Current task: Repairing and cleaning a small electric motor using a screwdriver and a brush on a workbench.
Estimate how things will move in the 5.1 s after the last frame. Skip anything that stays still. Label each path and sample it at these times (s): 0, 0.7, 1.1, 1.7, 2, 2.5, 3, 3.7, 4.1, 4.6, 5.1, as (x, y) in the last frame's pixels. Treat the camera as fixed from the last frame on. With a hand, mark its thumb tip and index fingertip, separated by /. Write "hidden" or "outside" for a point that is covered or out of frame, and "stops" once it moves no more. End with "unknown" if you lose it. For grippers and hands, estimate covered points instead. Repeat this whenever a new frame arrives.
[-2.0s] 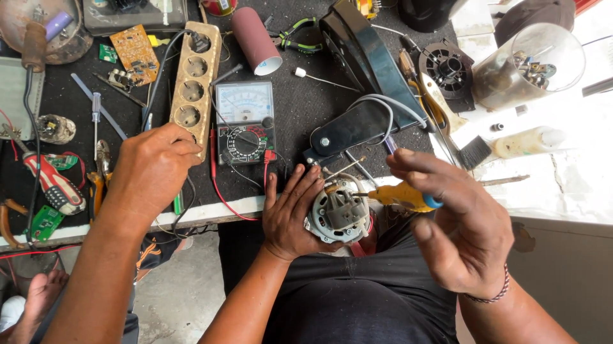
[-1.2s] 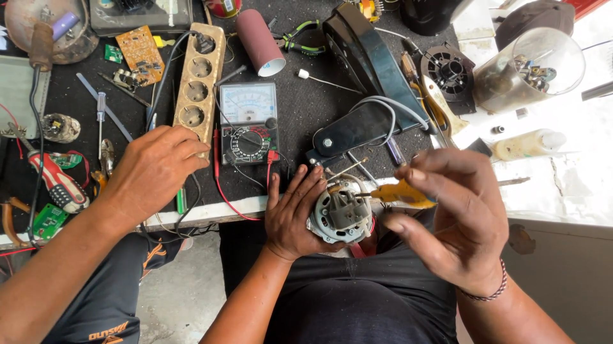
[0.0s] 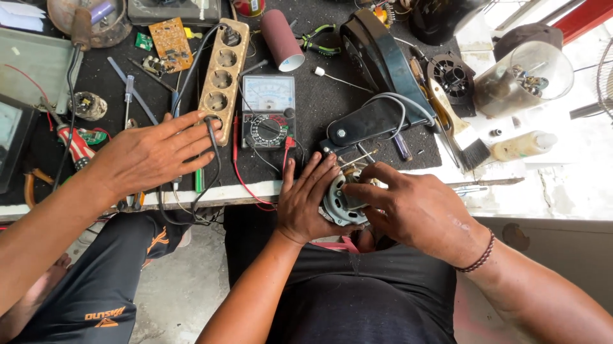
yellow-handled screwdriver: hidden hidden hidden (385, 204) (387, 205) (389, 203) (412, 205) (386, 188) (379, 187) stops
left hand: (361, 226)/(338, 168) (363, 226)/(338, 169) (364, 226)/(338, 170) (364, 226)/(337, 170) (369, 230)/(330, 164) (369, 227)/(340, 184) (367, 225)/(339, 189) stops
right hand: (369, 206)/(348, 190) (361, 207)/(347, 191) (362, 206)/(346, 185) (364, 205)/(347, 182) (364, 204)/(349, 181) (366, 206)/(352, 181) (378, 209)/(372, 176) (412, 159)/(391, 172) (401, 161)/(385, 174) (391, 169)/(381, 178) (391, 170)/(383, 180)

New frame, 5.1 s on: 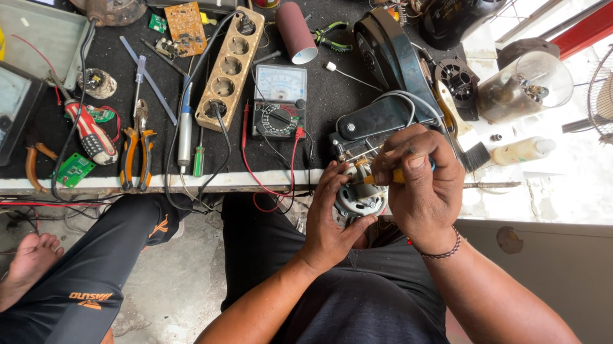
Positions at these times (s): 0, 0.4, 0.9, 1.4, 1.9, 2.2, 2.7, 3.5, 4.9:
yellow-handled screwdriver: (395, 176) (394, 173) (383, 170) (381, 180) (384, 182) (391, 170) (507, 166) (407, 190) (416, 174)
small grey motor gearbox: (364, 180) (364, 179) (364, 181) (363, 179) (364, 181) (366, 182) (369, 181) (370, 179) (381, 160)
left hand: (374, 215)/(350, 181) (374, 215)/(349, 180) (373, 214)/(348, 180) (374, 216)/(348, 179) (373, 215)/(349, 180) (373, 216)/(350, 180) (372, 215)/(349, 180) (376, 217)/(340, 166) (375, 219)/(356, 160)
right hand: (413, 155)/(401, 167) (415, 149)/(395, 159) (405, 169)/(397, 147) (378, 191)/(384, 161) (379, 198)/(386, 160) (413, 179)/(411, 148) (479, 168)/(485, 137) (375, 195)/(377, 166) (385, 168)/(397, 156)

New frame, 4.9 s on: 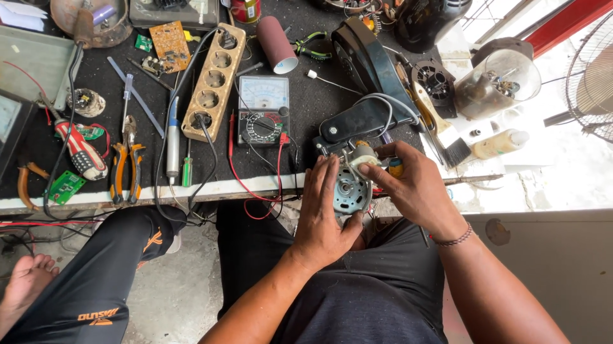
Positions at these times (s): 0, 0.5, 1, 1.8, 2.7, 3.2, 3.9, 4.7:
yellow-handled screwdriver: (396, 170) (384, 161) (398, 177) (395, 172) (395, 179) (399, 212) (390, 215) (397, 216)
small grey motor gearbox: (362, 159) (355, 156) (357, 160) (360, 161) (358, 154) (360, 154) (356, 151) (363, 143)
left hand: (360, 217)/(336, 160) (362, 217)/(351, 149) (360, 217)/(344, 147) (360, 217)/(348, 147) (371, 160)/(354, 137) (377, 161)/(358, 138) (365, 156)/(354, 132) (365, 154)/(345, 118)
right hand: (365, 166)/(378, 154) (350, 158)/(367, 150) (369, 176)/(370, 158) (365, 178)/(366, 148) (366, 174)/(373, 147) (368, 174)/(379, 156) (365, 175)/(374, 169) (369, 176)/(381, 160)

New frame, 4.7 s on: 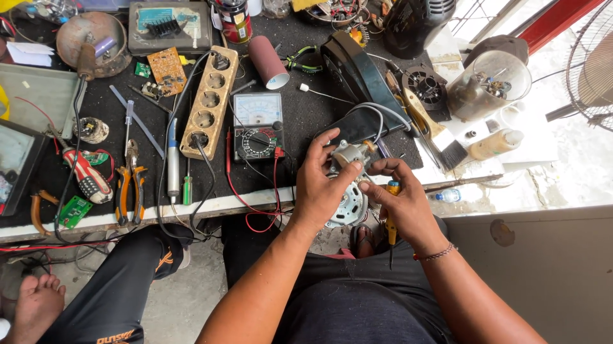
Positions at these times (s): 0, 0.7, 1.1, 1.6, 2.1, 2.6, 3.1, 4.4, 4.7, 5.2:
yellow-handled screwdriver: (392, 224) (392, 214) (413, 214) (456, 215) (450, 212) (378, 221) (379, 216) (421, 82) (333, 83) (311, 100)
small grey motor gearbox: (351, 155) (355, 159) (384, 153) (425, 154) (422, 151) stops
left hand: (356, 165)/(335, 130) (365, 172)/(342, 131) (354, 161)/(344, 135) (346, 159)/(348, 138) (339, 159)/(348, 140) (319, 155)/(343, 139) (330, 236)/(323, 183) (356, 232)/(325, 176) stops
right hand: (361, 186)/(374, 168) (358, 176)/(370, 170) (383, 171)/(396, 160) (425, 163)/(439, 158) (425, 162)/(441, 150) (343, 239)/(360, 179) (343, 230)/(359, 179) (437, 52)/(451, 36) (334, 59)/(337, 55) (306, 89)/(315, 71)

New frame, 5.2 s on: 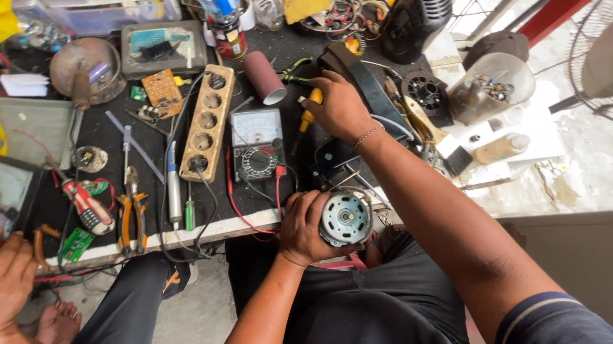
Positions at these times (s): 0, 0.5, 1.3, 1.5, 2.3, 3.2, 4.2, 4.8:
wooden-handled paintbrush: (441, 138) (439, 139) (482, 125) (478, 150) (398, 211) (414, 252) (391, 217) (395, 207)
right hand: (304, 103)/(311, 83) (446, 139)/(442, 125) (473, 130)/(468, 118) (466, 156)/(477, 134) (380, 212)/(381, 198) (380, 243)/(381, 237) (364, 217)/(361, 214) (370, 202)/(365, 205)

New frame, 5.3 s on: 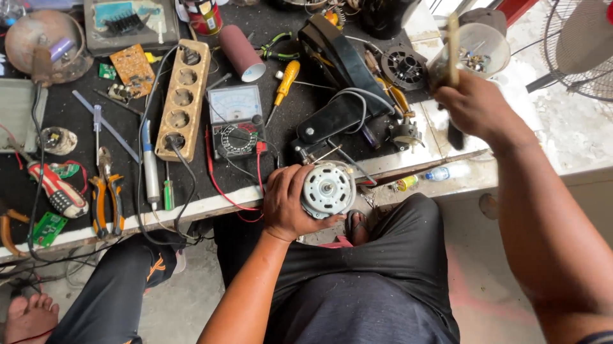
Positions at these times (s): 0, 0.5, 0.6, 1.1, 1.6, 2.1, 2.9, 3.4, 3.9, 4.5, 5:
wooden-handled paintbrush: (453, 81) (380, 38) (379, 35) hidden hidden hidden hidden hidden hidden hidden hidden
small plastic oil bottle: (476, 118) (476, 118) (476, 118) (476, 118) (481, 117) (458, 123) stops
purple-handled screwdriver: (369, 137) (369, 137) (369, 137) (369, 137) (369, 137) (369, 137) (370, 138) (545, 131) (532, 83) (494, 103) (539, 97)
right hand: (436, 90)/(437, 100) (381, 59)/(388, 65) (374, 51)/(383, 56) (480, 22)/(485, 16) (465, 130)/(504, 119) (446, 129)/(468, 121) (372, 150)/(380, 145) (547, 126)/(565, 125) (535, 78)/(563, 60) (475, 107)/(491, 97) (552, 86)/(580, 80)

